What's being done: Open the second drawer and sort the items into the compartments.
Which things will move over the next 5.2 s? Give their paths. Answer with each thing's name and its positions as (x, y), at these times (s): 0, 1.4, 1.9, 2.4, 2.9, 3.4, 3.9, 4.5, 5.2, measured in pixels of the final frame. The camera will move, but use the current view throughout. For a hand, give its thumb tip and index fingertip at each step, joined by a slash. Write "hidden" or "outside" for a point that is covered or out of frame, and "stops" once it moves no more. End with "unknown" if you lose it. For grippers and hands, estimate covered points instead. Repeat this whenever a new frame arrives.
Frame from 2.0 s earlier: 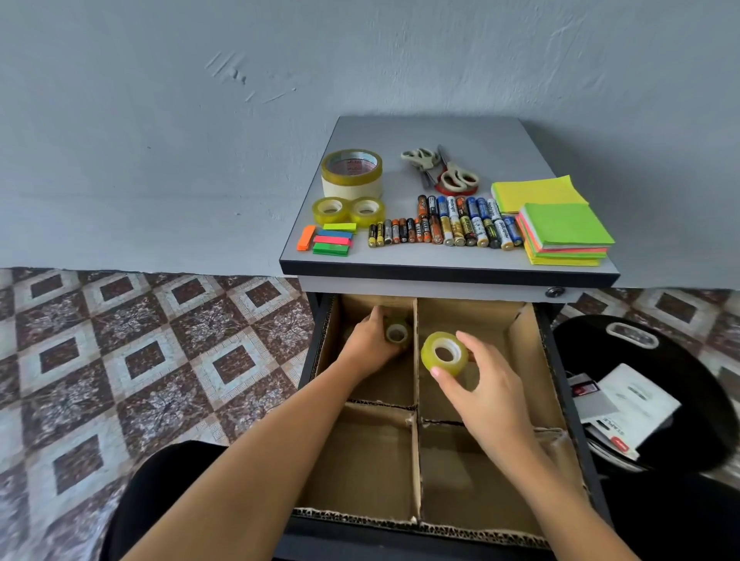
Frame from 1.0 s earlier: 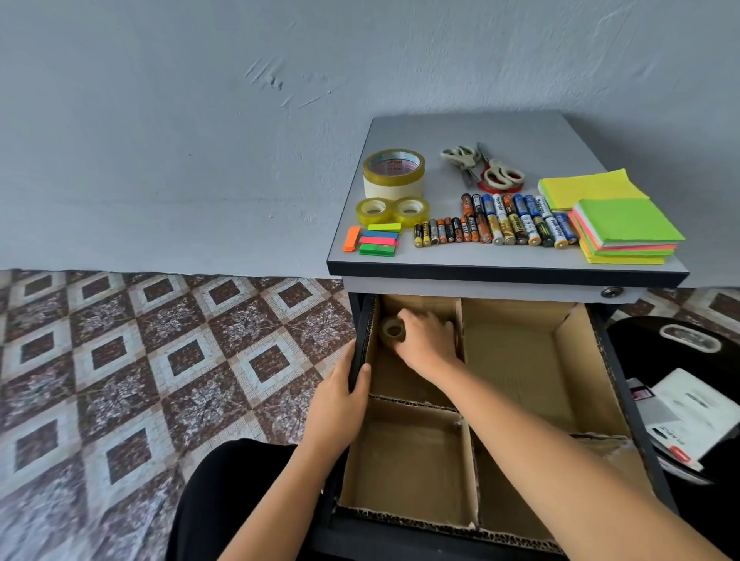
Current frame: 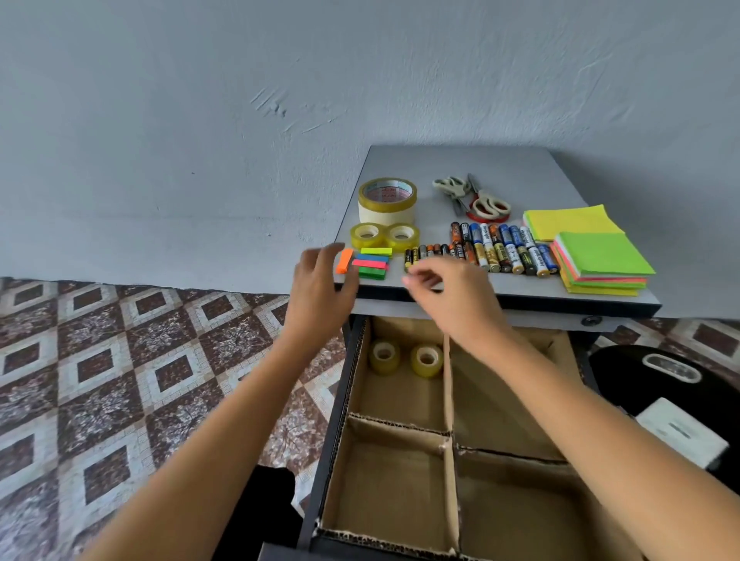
small yellowish tape roll: (368, 236) (406, 318) (396, 337) (387, 353) (384, 348) stops
small yellowish tape roll: (402, 236) (477, 285) (481, 367) (448, 361) (441, 357) (434, 354) (427, 352) stops
large thin yellow tape roll: (387, 193) (387, 193) (387, 193) (387, 193) (387, 193) (387, 193) (387, 193) (382, 192) (446, 174)
left hand: (356, 267)/(341, 240) (424, 325)/(409, 295) (436, 362)/(422, 334) (400, 348)/(395, 326) (356, 380)/(339, 353) (357, 380)/(341, 352) (355, 280)/(334, 249) (338, 197)/(322, 178) (413, 216)/(377, 179)
right hand: (404, 280)/(405, 269) (467, 298)/(484, 257) (476, 373)/(493, 334) (443, 370)/(458, 331) (381, 352)/(392, 324) (377, 354)/(391, 327) (414, 282)/(417, 257) (360, 207)/(387, 172) (431, 182)/(456, 148)

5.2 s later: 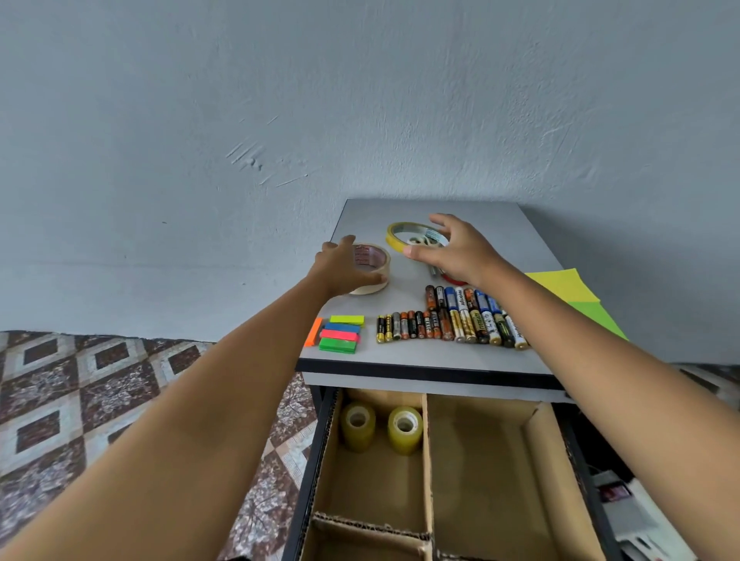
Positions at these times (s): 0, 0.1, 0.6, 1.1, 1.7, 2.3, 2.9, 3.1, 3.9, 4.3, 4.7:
wide cream masking tape roll: (368, 268) (369, 260) (360, 357) (394, 483) (390, 484) (378, 493) stops
large thin yellow tape roll: (417, 238) (419, 237) (466, 335) (463, 458) (453, 456) (377, 479) (375, 484) (375, 484) (380, 489) stops
pair of small batteries, black and grey: (385, 329) (385, 329) (385, 329) (385, 329) (385, 329) (385, 329) (385, 329) (385, 329) (385, 329) (378, 324) (355, 319)
left hand: (386, 277)/(350, 237) (387, 268)/(351, 230) (376, 384)/(342, 289) (420, 492)/(379, 433) (399, 502)/(376, 454) (323, 486)/(306, 445) (324, 487)/(305, 446) (324, 486)/(306, 444) (385, 336)/(383, 297) (383, 332)/(378, 304) (361, 330)/(356, 301)
right hand: (403, 247)/(427, 211) (404, 247)/(428, 211) (459, 373)/(464, 284) (453, 493)/(469, 398) (440, 484)/(458, 401) (363, 501)/(372, 425) (372, 508)/(373, 439) (374, 498)/(372, 437) (431, 373)/(420, 342) (416, 346)/(408, 319) (382, 338)/(384, 301)

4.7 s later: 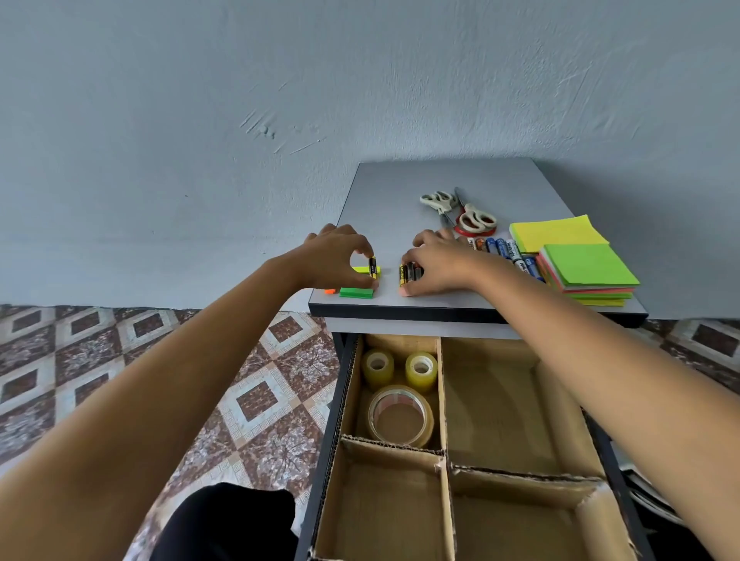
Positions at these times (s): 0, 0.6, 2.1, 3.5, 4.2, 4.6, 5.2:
pair of small batteries, black and grey: (372, 268) (401, 275) (387, 271) (436, 553) stops
pair of small batteries, yellow-black and orange-black: (404, 274) (429, 248) (411, 263) (455, 471) (411, 515) (399, 533) (412, 549)
left hand: (378, 278)/(372, 253) (406, 283)/(399, 259) (396, 282)/(392, 258) (416, 523)/(435, 526) (366, 461)/(390, 454) (346, 427)/(337, 390) (349, 425)/(337, 389)
right hand: (398, 286)/(399, 254) (420, 261)/(423, 233) (404, 278)/(399, 240) (445, 495)/(431, 432) (400, 541)/(382, 476) (397, 549)/(411, 517) (403, 513)/(408, 524)

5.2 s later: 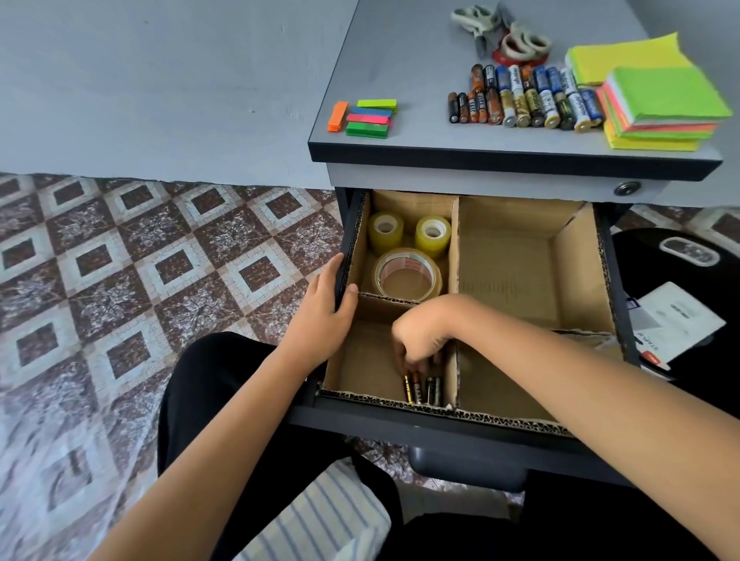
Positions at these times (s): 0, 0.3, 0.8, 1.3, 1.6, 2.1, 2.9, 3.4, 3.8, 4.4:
pair of small black and copper batteries: (478, 108) (478, 108) (478, 108) (478, 108) (478, 108) (478, 108) (478, 108) (478, 108) (491, 96) (473, 105)
left hand: (355, 282)/(342, 247) (353, 282)/(341, 248) (354, 282)/(341, 249) (360, 241)/(353, 212) (449, 117)/(447, 83) (458, 122)/(447, 95) (455, 119)/(448, 91) (470, 120)/(469, 90) (476, 118)/(467, 90) (456, 122)/(449, 96)
right hand: (406, 361)/(409, 370) (409, 364)/(417, 373) (409, 366)/(415, 373) (429, 266)/(412, 257) (513, 128)/(501, 109) (520, 106)/(512, 93) (472, 98)/(477, 57) (490, 106)/(493, 60) (484, 107)/(485, 64) (462, 119)/(460, 82)

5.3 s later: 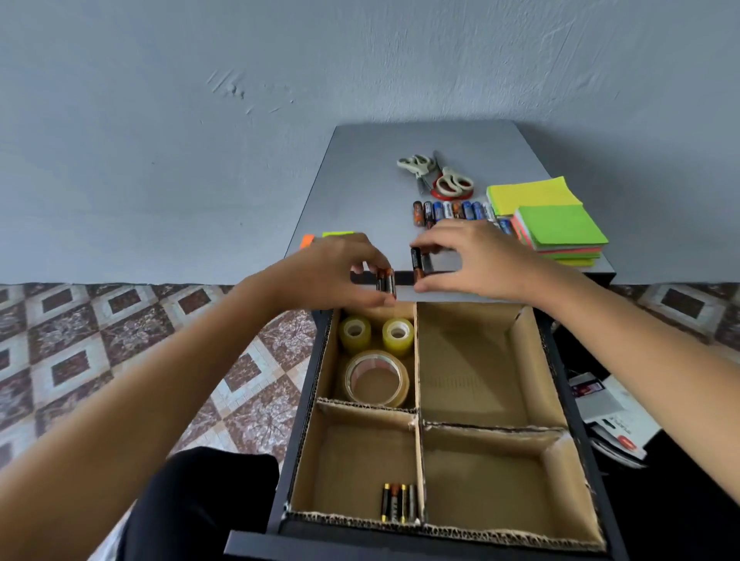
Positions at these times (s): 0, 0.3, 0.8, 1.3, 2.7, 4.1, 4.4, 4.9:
pair of small black and orange batteries: (386, 283) (393, 425) (409, 447) (408, 462) stops
pair of small black and copper batteries: (420, 264) (432, 388) (428, 431) (439, 420) (376, 462) (391, 467) stops
left hand: (401, 299)/(394, 269) (405, 446)/(404, 399) (412, 468)/(408, 431) (387, 446)/(395, 433) (330, 405)/(329, 373) (330, 402)/(313, 356) stops
right hand: (410, 285)/(405, 240) (420, 415)/(404, 357) (414, 458)/(404, 402) (426, 451)/(416, 396) (362, 483)/(358, 439) (387, 449)/(403, 455) stops

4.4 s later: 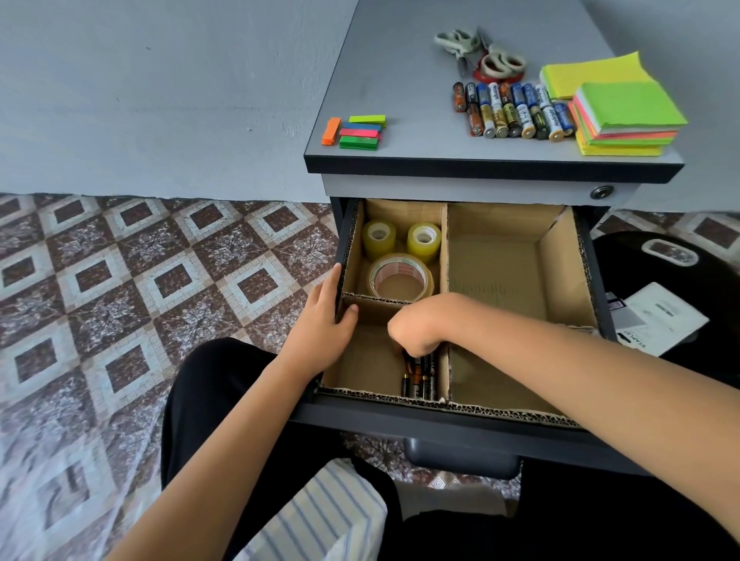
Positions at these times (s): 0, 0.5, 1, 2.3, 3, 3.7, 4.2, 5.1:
pair of larger orange-brown batteries: (467, 109) (467, 109) (467, 109) (467, 109) (433, 98) (426, 84) (462, 125) (432, 111)
larger batteries, black and silver: (472, 94) (472, 94) (472, 94) (472, 94) (472, 94) (468, 69) (522, 87) (479, 126)
left hand: (356, 299)/(338, 255) (356, 300)/(338, 256) (356, 300)/(338, 256) (447, 91)/(445, 99) (446, 89)/(441, 84) (442, 80)/(434, 77) (475, 125)/(466, 117) (440, 109)/(433, 110)
right hand: (413, 339)/(425, 345) (413, 343)/(428, 348) (409, 342)/(423, 347) (539, 97)/(537, 106) (482, 79)/(492, 78) (455, 55)/(468, 52) (499, 78)/(518, 74) (471, 119)/(496, 108)

